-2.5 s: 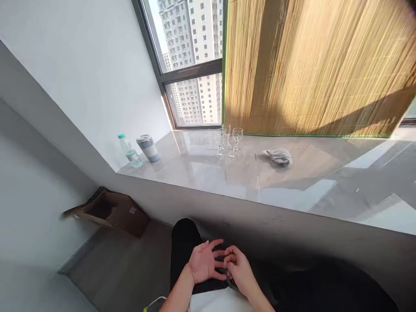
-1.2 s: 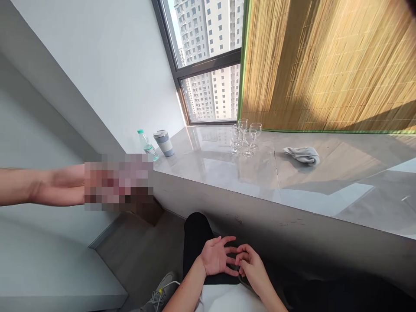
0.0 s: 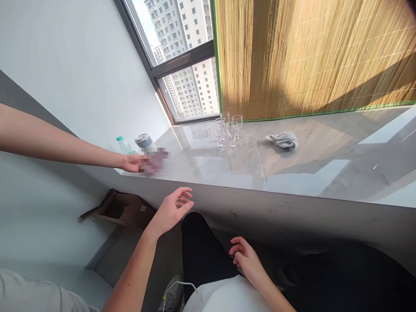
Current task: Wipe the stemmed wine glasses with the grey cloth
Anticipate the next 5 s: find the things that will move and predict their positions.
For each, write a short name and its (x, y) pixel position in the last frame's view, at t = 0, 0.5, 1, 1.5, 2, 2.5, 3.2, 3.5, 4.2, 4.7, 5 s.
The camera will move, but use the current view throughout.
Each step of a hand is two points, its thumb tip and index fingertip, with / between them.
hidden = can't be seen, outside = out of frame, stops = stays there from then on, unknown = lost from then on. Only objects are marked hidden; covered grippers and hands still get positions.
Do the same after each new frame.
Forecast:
grey cloth: (283, 140) (283, 140) (283, 140) (283, 140) (283, 140) (273, 136) (266, 138) (264, 139) (264, 123) stops
stemmed wine glass: (233, 133) (233, 133) (233, 133) (233, 133) (233, 133) (233, 133) (237, 130) (250, 131) stops
left hand: (192, 200)/(192, 192) (200, 175)/(198, 166) (212, 213)/(211, 212) (210, 233)/(210, 235) (218, 227)/(217, 226) (234, 149)/(229, 148) (243, 138)/(243, 140) (249, 135)/(250, 133) (243, 137)/(246, 137) (244, 135)/(243, 133) (243, 137)/(243, 135)
right hand: (237, 257)/(231, 244) (240, 257)/(234, 244) (241, 257)/(234, 244) (238, 258)/(232, 248) (253, 236)/(245, 228) (274, 137)/(280, 130) (269, 138)/(274, 134) (270, 139)/(270, 133) (270, 124)/(264, 118) (268, 126)/(266, 126) (270, 124)/(267, 122)

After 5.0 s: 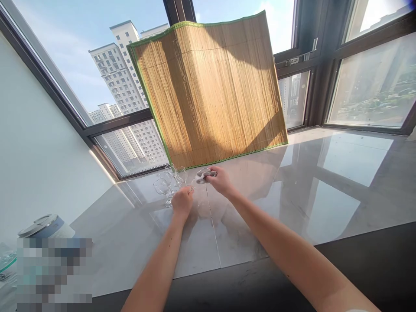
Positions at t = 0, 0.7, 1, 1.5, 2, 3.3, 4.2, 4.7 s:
grey cloth: (205, 176) (203, 186) (204, 179) (207, 178) (207, 187) (201, 196) (228, 176) (229, 175)
stemmed wine glass: (198, 180) (198, 187) (197, 184) (200, 184) (199, 190) (197, 184) (233, 163) (235, 163)
left hand: (191, 191)/(191, 188) (190, 191)/(192, 187) (191, 191)/(191, 187) (194, 192)/(195, 189) (194, 193)/(196, 191) (202, 200)/(203, 197) (169, 190)/(168, 187) (168, 194)/(152, 194)
right hand: (209, 178)/(206, 176) (210, 191)/(201, 190) (207, 186)/(201, 183) (210, 180)/(205, 170) (209, 188)/(202, 175) (202, 197)/(200, 175) (235, 172)/(240, 161) (236, 172)/(245, 160)

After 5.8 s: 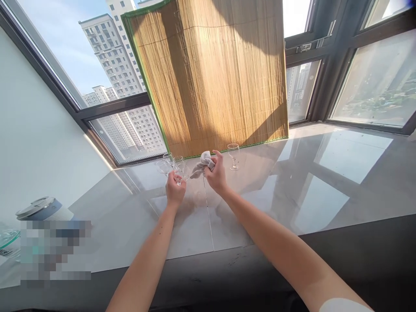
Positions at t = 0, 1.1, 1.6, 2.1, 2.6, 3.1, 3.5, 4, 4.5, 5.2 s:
grey cloth: (203, 164) (197, 173) (199, 172) (199, 171) (195, 171) (202, 175) (205, 168) (201, 174) (205, 170) (197, 186)
stemmed wine glass: (170, 172) (190, 179) (192, 178) (189, 177) (190, 176) (190, 173) (194, 174) (194, 176) (170, 173) (190, 176)
left hand: (182, 180)/(178, 172) (186, 187)/(185, 176) (187, 187)/(187, 177) (186, 184)/(183, 173) (186, 184)/(188, 174) (185, 182)/(183, 170) (187, 182)/(187, 172) (187, 183)/(189, 173) (184, 179)/(179, 173) (193, 187)/(193, 177)
right hand: (206, 167)/(212, 152) (199, 182)/(197, 163) (200, 182)/(201, 163) (197, 172)/(199, 157) (196, 174)/(194, 160) (200, 177)/(201, 165) (204, 170)/(207, 157) (198, 177)/(200, 162) (204, 171)/(207, 157) (196, 189)/(196, 172)

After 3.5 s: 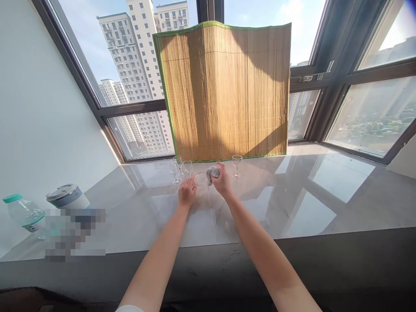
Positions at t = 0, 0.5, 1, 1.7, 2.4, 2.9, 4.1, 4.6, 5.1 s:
grey cloth: (213, 174) (210, 179) (213, 176) (203, 189) (214, 187) (236, 184) (208, 182) stops
stemmed wine glass: (202, 178) (202, 180) (181, 174) (198, 179) (215, 176) (243, 174) stops
left hand: (194, 184)/(195, 175) (195, 185)/(198, 177) (193, 181)/(188, 176) (200, 189)/(200, 180) (195, 186)/(197, 181) (194, 185)/(196, 182) (188, 186)/(190, 184) stops
right hand: (212, 176)/(215, 164) (207, 181)/(209, 169) (212, 176)/(215, 165) (204, 191)/(203, 176) (216, 187)/(219, 177) (240, 184)/(245, 176) (210, 183)/(214, 170) (207, 185)/(211, 171) (207, 185)/(210, 172)

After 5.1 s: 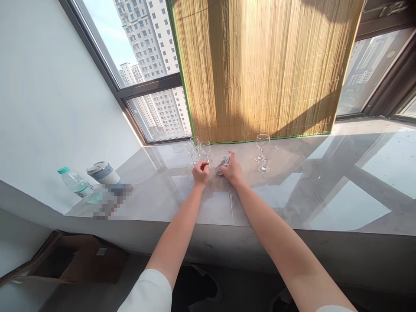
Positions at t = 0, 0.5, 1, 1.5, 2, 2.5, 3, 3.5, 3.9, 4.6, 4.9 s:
left hand: (207, 167)/(209, 165) (205, 167)/(208, 165) (170, 176)/(172, 172) (128, 195)/(124, 185) (129, 195)/(126, 187) (127, 194)/(124, 185) (121, 197)/(123, 188) (121, 199)/(124, 190) (122, 197)/(121, 188) (126, 197)/(118, 185) (127, 198)/(118, 184)

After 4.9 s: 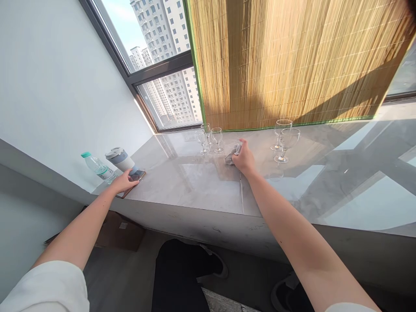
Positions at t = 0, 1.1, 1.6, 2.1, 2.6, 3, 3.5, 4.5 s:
grey cloth: (232, 154) (237, 152) (233, 155) (232, 154) (224, 150) (235, 146) (236, 150) (224, 156)
stemmed wine glass: (203, 141) (203, 141) (202, 140) (216, 148) (216, 150) (220, 150) (221, 151) (222, 145)
left hand: (140, 182)/(132, 169) (194, 149)/(186, 144) (207, 146)/(204, 144) (213, 154)/(214, 152) (211, 156)/(213, 154) (211, 155)/(214, 152) (211, 155)/(214, 152) (219, 156)/(223, 155)
right hand: (235, 157)/(239, 140) (239, 156)/(248, 137) (235, 156)/(240, 139) (230, 159)/(233, 143) (222, 153)/(228, 138) (232, 150)/(239, 136) (231, 149)/(238, 142) (220, 159)/(224, 146)

